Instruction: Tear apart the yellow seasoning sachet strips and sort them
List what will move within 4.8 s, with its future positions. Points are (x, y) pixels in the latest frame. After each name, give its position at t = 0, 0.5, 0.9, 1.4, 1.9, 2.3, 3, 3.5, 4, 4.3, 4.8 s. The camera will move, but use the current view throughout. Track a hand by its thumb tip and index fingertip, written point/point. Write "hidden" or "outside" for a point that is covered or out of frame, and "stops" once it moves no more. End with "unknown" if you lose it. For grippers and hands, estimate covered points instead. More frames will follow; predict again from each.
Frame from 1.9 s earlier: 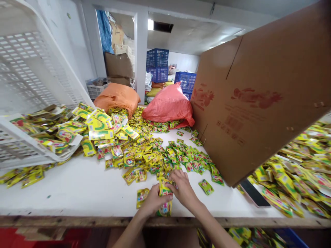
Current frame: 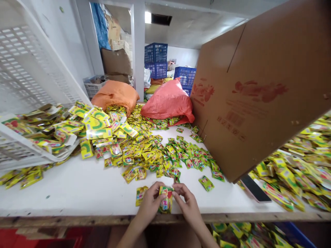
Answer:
small yellow seasoning carton: (165, 199) (166, 201) (167, 201) (167, 201) (212, 215) hidden hidden hidden hidden hidden hidden
small yellow seasoning carton: hidden hidden hidden hidden hidden hidden (107, 176) (134, 182) (148, 188) (155, 193) (165, 191)
yellow seasoning sachet: (141, 196) (141, 196) (141, 196) (141, 196) (141, 196) (141, 196) (213, 183) (217, 180) (206, 184) (197, 184) (182, 183)
green seasoning sachet: (206, 183) (206, 183) (206, 183) (206, 183) (206, 183) (206, 183) (206, 183) (206, 183) (201, 186) (194, 186) (179, 185)
left hand: (166, 194)/(165, 187) (166, 191)/(167, 187) (166, 189)/(168, 188) (166, 193)/(168, 186) (138, 171)/(137, 160) (132, 161)/(124, 151) (99, 178)/(103, 174) (128, 195)/(135, 179) (153, 186)/(155, 183) (160, 187)/(161, 183) (164, 197)/(163, 183)
right hand: (174, 190)/(173, 187) (171, 190)/(168, 185) (171, 189)/(168, 188) (175, 193)/(171, 187) (211, 203)/(209, 199) (165, 199)/(164, 196) (209, 181)/(208, 181) (214, 178)/(215, 177) (203, 180)/(208, 181) (195, 181)/(196, 181) (180, 181)/(181, 178)

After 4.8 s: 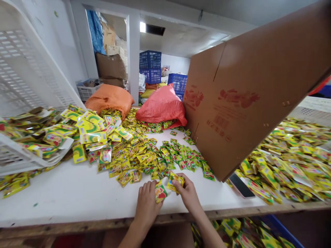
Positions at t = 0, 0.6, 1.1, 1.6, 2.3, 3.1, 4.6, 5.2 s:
small yellow seasoning carton: (160, 192) (160, 193) (160, 193) (155, 194) (154, 200) (153, 200) hidden hidden
small yellow seasoning carton: (105, 156) (105, 156) (105, 156) (105, 156) (105, 156) (105, 156) (108, 154) (101, 176)
yellow seasoning sachet: (175, 182) (169, 183) (167, 184) hidden hidden hidden hidden hidden
left hand: (159, 198)/(158, 184) (159, 199)/(159, 183) (162, 197)/(157, 185) (159, 191)/(156, 183) (154, 192)/(152, 187) (152, 190)/(154, 189) (113, 155)/(103, 151) (103, 177)/(97, 173)
right hand: (173, 181)/(175, 178) (167, 184)/(168, 180) (163, 181)/(165, 184) (159, 182)/(158, 184) (158, 189)/(158, 183) (157, 190)/(155, 189) (218, 215)/(216, 216) (163, 169)/(162, 163)

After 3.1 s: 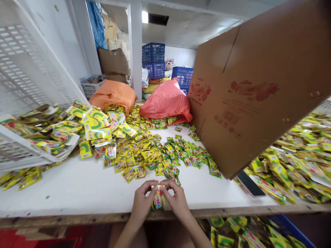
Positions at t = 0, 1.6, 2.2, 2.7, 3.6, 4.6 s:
small yellow seasoning carton: (111, 152) (112, 150) (107, 172) (132, 178) (149, 189) (149, 190)
bunch of seasoning sachets: hidden hidden hidden (179, 161) (176, 176) (164, 183)
left hand: (157, 187)/(159, 185) (117, 152)/(108, 148) (108, 173)/(102, 168) (130, 184)/(128, 175) (154, 192)/(152, 186) (156, 192)/(155, 186)
right hand: (162, 187)/(160, 185) (226, 214)/(224, 214) (167, 166)/(167, 160) (177, 160)/(179, 161) (177, 180)/(176, 173) (162, 179)/(165, 180)

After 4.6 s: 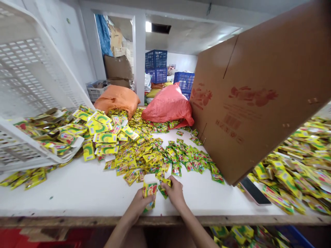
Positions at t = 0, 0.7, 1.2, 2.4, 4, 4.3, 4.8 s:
small yellow seasoning carton: (150, 192) (150, 195) (152, 196) (156, 199) (153, 200) (153, 201) (185, 205)
bunch of seasoning sachets: (164, 187) (170, 186) (171, 187) (158, 185) hidden hidden hidden
left hand: (156, 195)/(156, 189) (159, 197)/(161, 189) (161, 195)/(161, 193) (164, 197)/(163, 193) (152, 189)/(154, 188) (151, 189)/(153, 188) (138, 179)/(135, 169)
right hand: (163, 182)/(166, 184) (167, 181)/(171, 178) (170, 184)/(173, 182) (158, 185)/(157, 183) (157, 190)/(154, 188) (157, 188)/(155, 188) (188, 196)/(186, 192)

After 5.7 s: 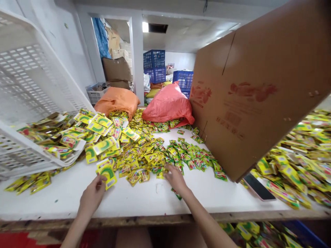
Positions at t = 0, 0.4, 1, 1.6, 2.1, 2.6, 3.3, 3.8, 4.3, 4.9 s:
small yellow seasoning carton: (107, 174) (123, 180) (132, 188) (146, 190) (152, 199) (155, 204) (159, 202) (162, 197) (160, 200) (161, 201)
yellow seasoning sachet: (161, 174) (170, 174) (183, 183) (175, 189) (166, 204) (159, 185) (159, 190) hidden hidden hidden
green seasoning sachet: (177, 194) (177, 194) (177, 194) (173, 195) (165, 207) (161, 183) hidden hidden hidden hidden
left hand: (108, 183)/(106, 180) (123, 186)/(119, 175) (133, 182)/(140, 181) (151, 190)/(155, 184) (159, 199)/(163, 193) (166, 204)/(166, 200) (169, 205)/(170, 198) (164, 192)/(161, 183) (160, 189)/(160, 184) (160, 188)/(162, 188)
right hand: (166, 176)/(165, 171) (172, 172)/(175, 173) (184, 184)/(183, 181) (174, 192)/(178, 187) (169, 208)/(167, 203) (163, 181)/(161, 178) (164, 186)/(164, 188) (170, 190)/(169, 183) (166, 187)/(163, 184) (164, 188)/(162, 188)

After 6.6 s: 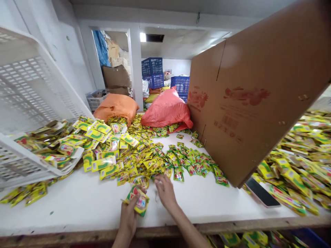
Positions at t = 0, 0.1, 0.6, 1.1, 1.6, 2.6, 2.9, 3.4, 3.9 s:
small yellow seasoning carton: (137, 200) (137, 205) (139, 206) (140, 206) (142, 207) (164, 209) (166, 209) (164, 210) (162, 209)
green seasoning sachet: hidden hidden (170, 194) (158, 192) (189, 183) (189, 210) (172, 187) (166, 194) hidden
yellow seasoning sachet: hidden hidden (182, 195) (184, 193) (184, 193) (187, 213) (170, 188) (164, 197) hidden
left hand: (142, 193)/(140, 187) (140, 194)/(140, 190) (144, 196)/(143, 192) (145, 197)/(144, 192) (146, 197)/(146, 193) (173, 204)/(172, 203) (177, 208)/(175, 207) (174, 204)/(174, 205) (168, 201)/(161, 187)
right hand: (154, 184)/(152, 184) (155, 186)/(153, 180) (179, 199)/(174, 195) (160, 196)/(161, 191) (184, 182)/(186, 181) (192, 210)/(189, 207) (175, 187)/(173, 184) (170, 193)/(168, 189) (169, 199)/(168, 194)

